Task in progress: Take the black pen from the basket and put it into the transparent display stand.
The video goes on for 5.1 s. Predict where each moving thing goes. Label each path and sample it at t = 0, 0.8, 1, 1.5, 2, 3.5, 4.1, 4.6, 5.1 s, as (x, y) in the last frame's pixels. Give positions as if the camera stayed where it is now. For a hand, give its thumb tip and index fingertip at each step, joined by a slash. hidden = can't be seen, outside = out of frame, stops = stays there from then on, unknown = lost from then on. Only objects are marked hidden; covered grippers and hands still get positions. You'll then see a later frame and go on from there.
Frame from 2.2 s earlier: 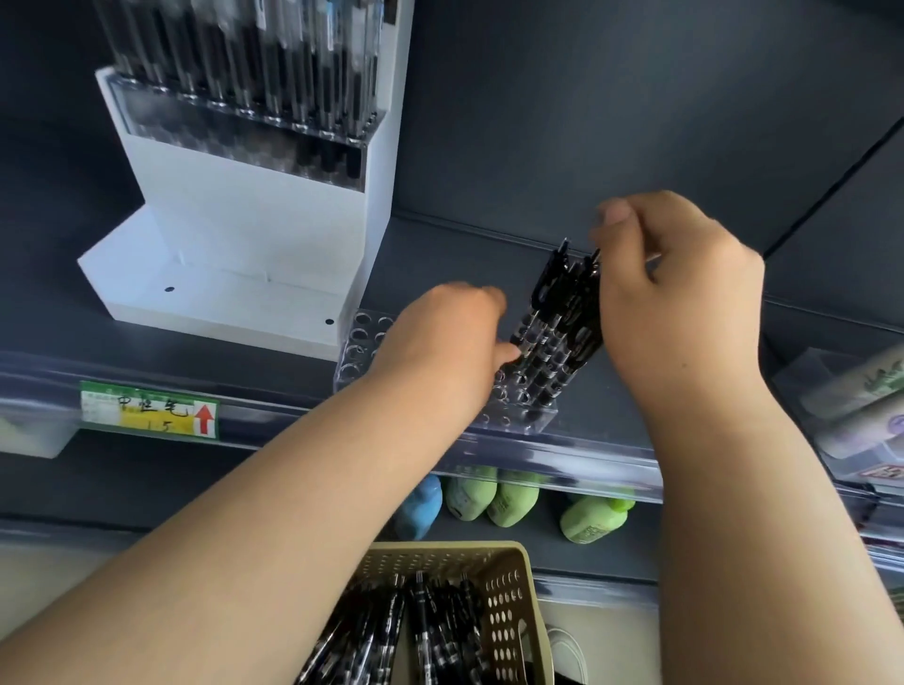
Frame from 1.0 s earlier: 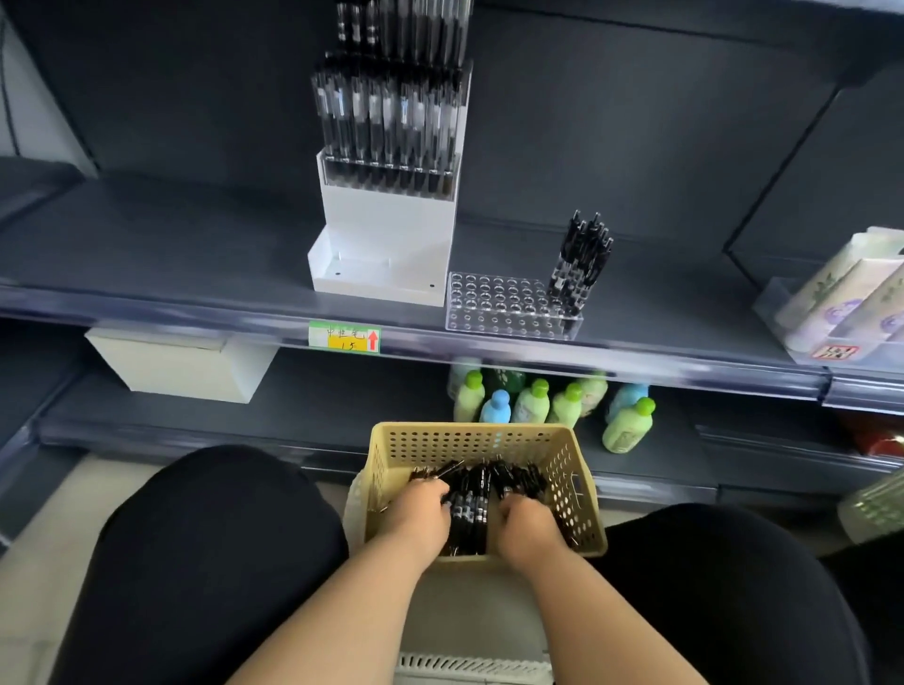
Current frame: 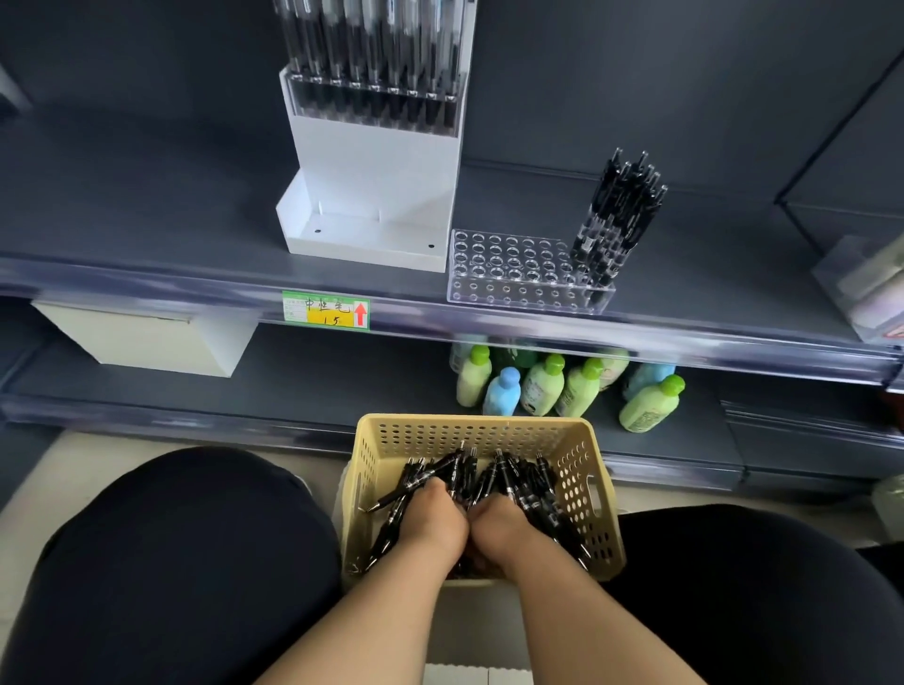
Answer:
black retractable pen: hidden (466, 387) (502, 321) (595, 168) (583, 192) (612, 227) (612, 220) (616, 217) hidden
black retractable pen: hidden (556, 404) (642, 313) (674, 154) (640, 187) (627, 209) hidden hidden hidden
left hand: (447, 498)/(441, 495) (475, 383)/(474, 371) (511, 304)/(505, 290) (602, 165)/(602, 150) (594, 183)/(586, 173) (616, 231)/(604, 225) (617, 224)/(606, 218) (614, 224)/(606, 223) (508, 311)/(507, 301)
right hand: (463, 514)/(467, 528) (539, 400)/(564, 385) (634, 300)/(639, 307) (698, 119)/(693, 138) (652, 151)/(666, 128) (645, 174)/(626, 155) (665, 187)/(631, 150) (664, 184)/(627, 145) (634, 252)/(603, 224)

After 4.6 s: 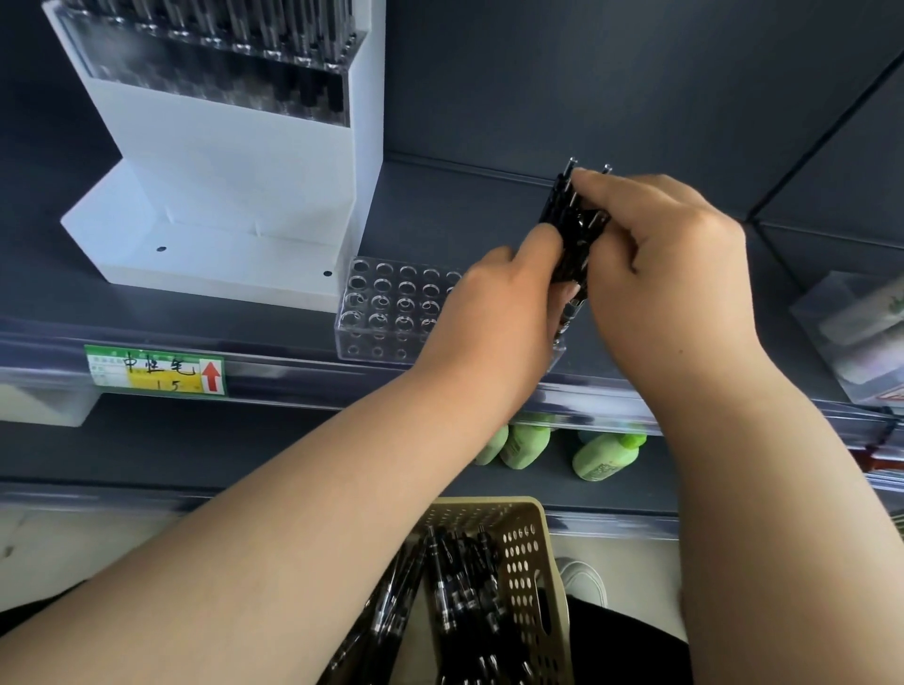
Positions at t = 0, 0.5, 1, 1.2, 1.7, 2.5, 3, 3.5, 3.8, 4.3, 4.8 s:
black retractable pen: hidden hidden hidden hidden hidden (335, 555) (387, 296) (468, 172) (457, 179) (475, 194) (467, 181)
black retractable pen: hidden hidden hidden hidden hidden (459, 556) (651, 241) (625, 116) (552, 186) (541, 195) (548, 193)
left hand: (563, 271)/(552, 269) (413, 391)/(414, 373) (292, 646)/(326, 618) (347, 603)/(359, 576) (375, 576)/(373, 568) (345, 594)/(340, 541) (416, 297)/(410, 255) (475, 171)/(486, 141) (465, 180)/(475, 154) (481, 195)/(492, 168) (473, 186)/(483, 157)
right hand: (633, 225)/(582, 160) (587, 337)/(543, 287) (421, 633)/(427, 594) (424, 608)/(435, 572) (406, 574)/(422, 576) (442, 557)/(448, 555) (834, 147)/(824, 152) outside (579, 104)/(571, 86) (579, 94)/(549, 78) (598, 94)/(571, 73)

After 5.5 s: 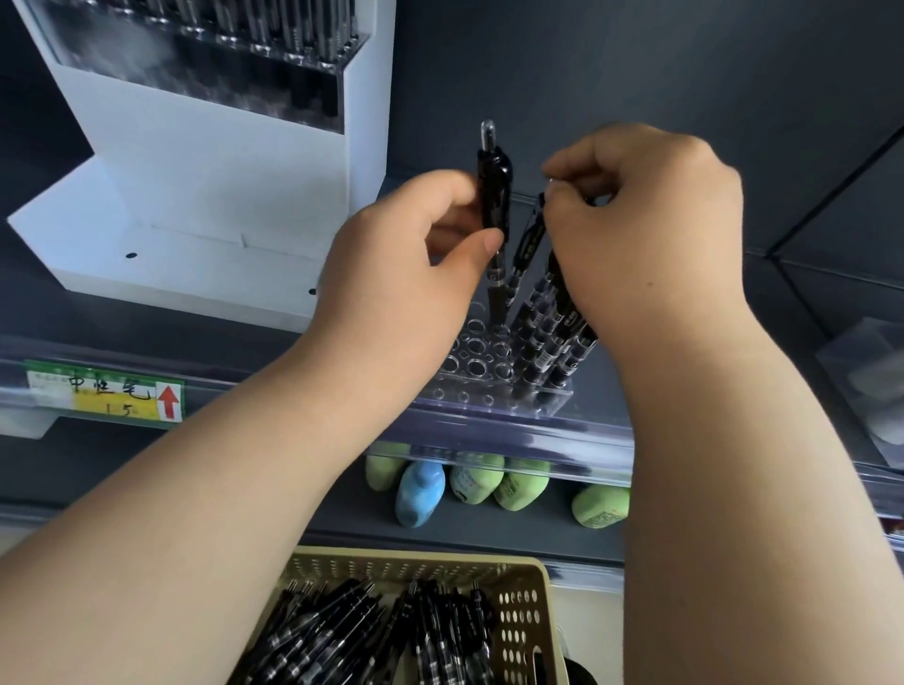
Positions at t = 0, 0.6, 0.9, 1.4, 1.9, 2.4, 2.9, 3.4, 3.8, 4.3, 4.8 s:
black retractable pen: (494, 229) (527, 264) (542, 266) (512, 265) (531, 264) hidden hidden hidden hidden hidden hidden
black retractable pen: (524, 254) (548, 229) (548, 229) hidden hidden hidden hidden hidden hidden hidden hidden
left hand: (501, 225)/(505, 195) (525, 279)/(535, 259) (531, 274)/(548, 248) (501, 261)/(508, 238) (517, 268)/(525, 248) (393, 357)/(435, 332) (236, 643)/(277, 587) outside outside/(323, 678) outside/(301, 659) outside
right hand: (560, 175)/(531, 160) (593, 141)/(585, 99) (610, 145)/(589, 116) (589, 148)/(566, 119) (585, 158)/(563, 128) (611, 196)/(556, 155) (457, 522)/(398, 507) outside outside/(395, 680) (347, 672)/(376, 668) (345, 683)/(376, 663)

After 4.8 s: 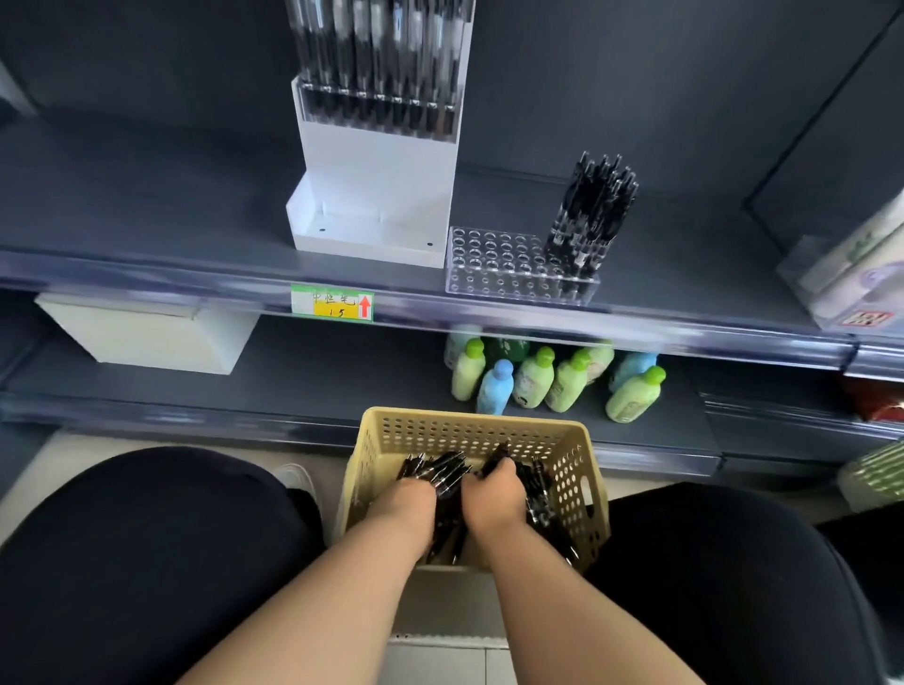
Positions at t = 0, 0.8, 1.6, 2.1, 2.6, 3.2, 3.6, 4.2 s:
black retractable pen: hidden hidden (509, 252) (533, 190) (528, 197) (554, 208) (570, 223) (585, 224)
black retractable pen: (492, 463) (497, 467) (646, 201) (598, 192) (585, 199) (581, 209) hidden hidden
left hand: (412, 519)/(414, 509) (430, 515)/(432, 497) (498, 213)/(507, 206) (532, 172)/(538, 149) (526, 180)/(527, 158) (556, 196)/(557, 168) (569, 209)/(577, 183) (576, 219)/(577, 205)
right hand: (474, 474)/(488, 471) (511, 455)/(511, 470) (717, 142)/(719, 129) (624, 138)/(612, 139) (610, 139)/(591, 149) (592, 163)/(590, 161) (627, 148)/(612, 152) (622, 175)/(607, 175)

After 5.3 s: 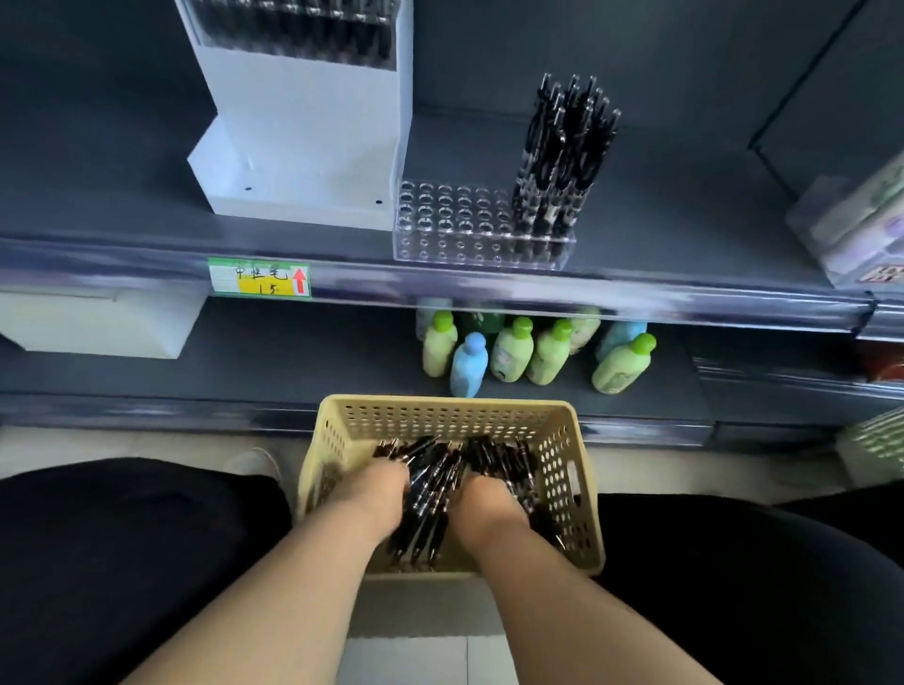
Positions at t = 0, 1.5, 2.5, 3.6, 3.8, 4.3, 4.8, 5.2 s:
black retractable pen: hidden (409, 407) (468, 101) (484, 112) (502, 120) (515, 154) stops
black retractable pen: hidden (455, 382) (519, 94) (509, 123) (518, 121) hidden hidden hidden
left hand: (389, 495)/(400, 490) (415, 405)/(415, 386) (473, 107)/(485, 59) (489, 113)/(496, 75) (502, 126)/(507, 85) (515, 157)/(519, 134) (513, 153)/(508, 148) (511, 149)/(504, 146)
right hand: (465, 499)/(464, 498) (451, 376)/(471, 336) (532, 44)/(543, 24) (533, 67)/(514, 68) (540, 52)/(520, 48) (545, 60)/(526, 51) (543, 76)/(525, 68) (559, 79)/(523, 67)

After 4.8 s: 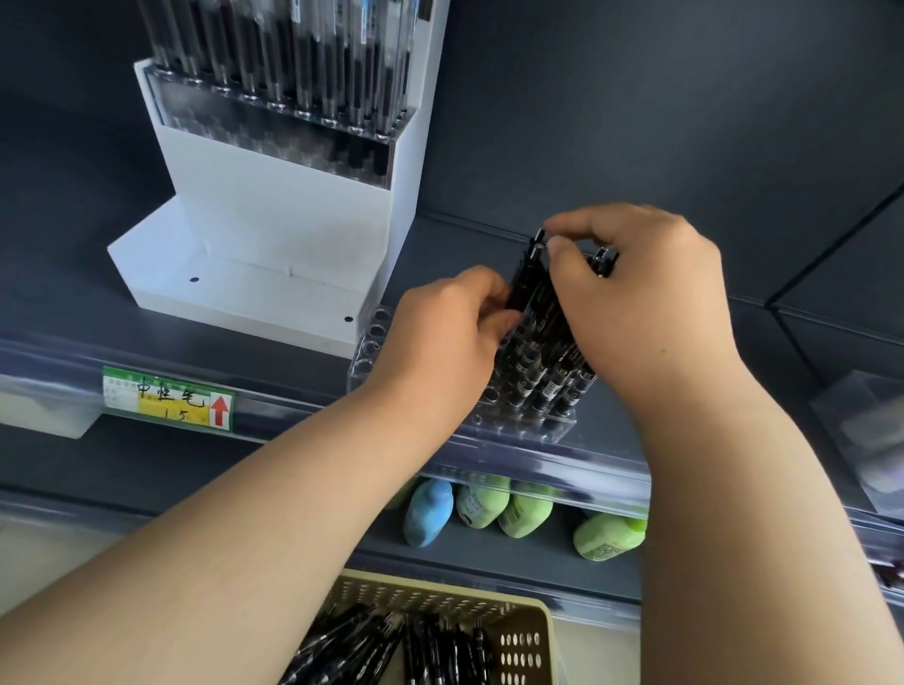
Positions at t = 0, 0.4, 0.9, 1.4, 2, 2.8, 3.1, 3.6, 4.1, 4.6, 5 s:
black retractable pen: hidden hidden hidden hidden hidden outside (336, 630) (464, 290) (449, 314) (475, 316) (493, 315)
black retractable pen: hidden hidden hidden hidden hidden outside (437, 639) (628, 241) (551, 291) (527, 307) (525, 313)
left hand: (515, 305)/(511, 295) (514, 299)/(506, 291) (429, 435)/(444, 379) outside (317, 652)/(337, 628) outside/(313, 684) (342, 592)/(348, 576) (476, 266)/(480, 239) (465, 303)/(469, 281) (495, 312)/(506, 284) (510, 311)/(526, 261)
right hand: (565, 234)/(543, 216) (585, 240)/(540, 215) (499, 456)/(478, 397) outside outside outside (426, 595)/(420, 610) (743, 121)/(683, 171) (567, 210)/(566, 209) (540, 247)/(541, 249) (538, 248)/(552, 257)

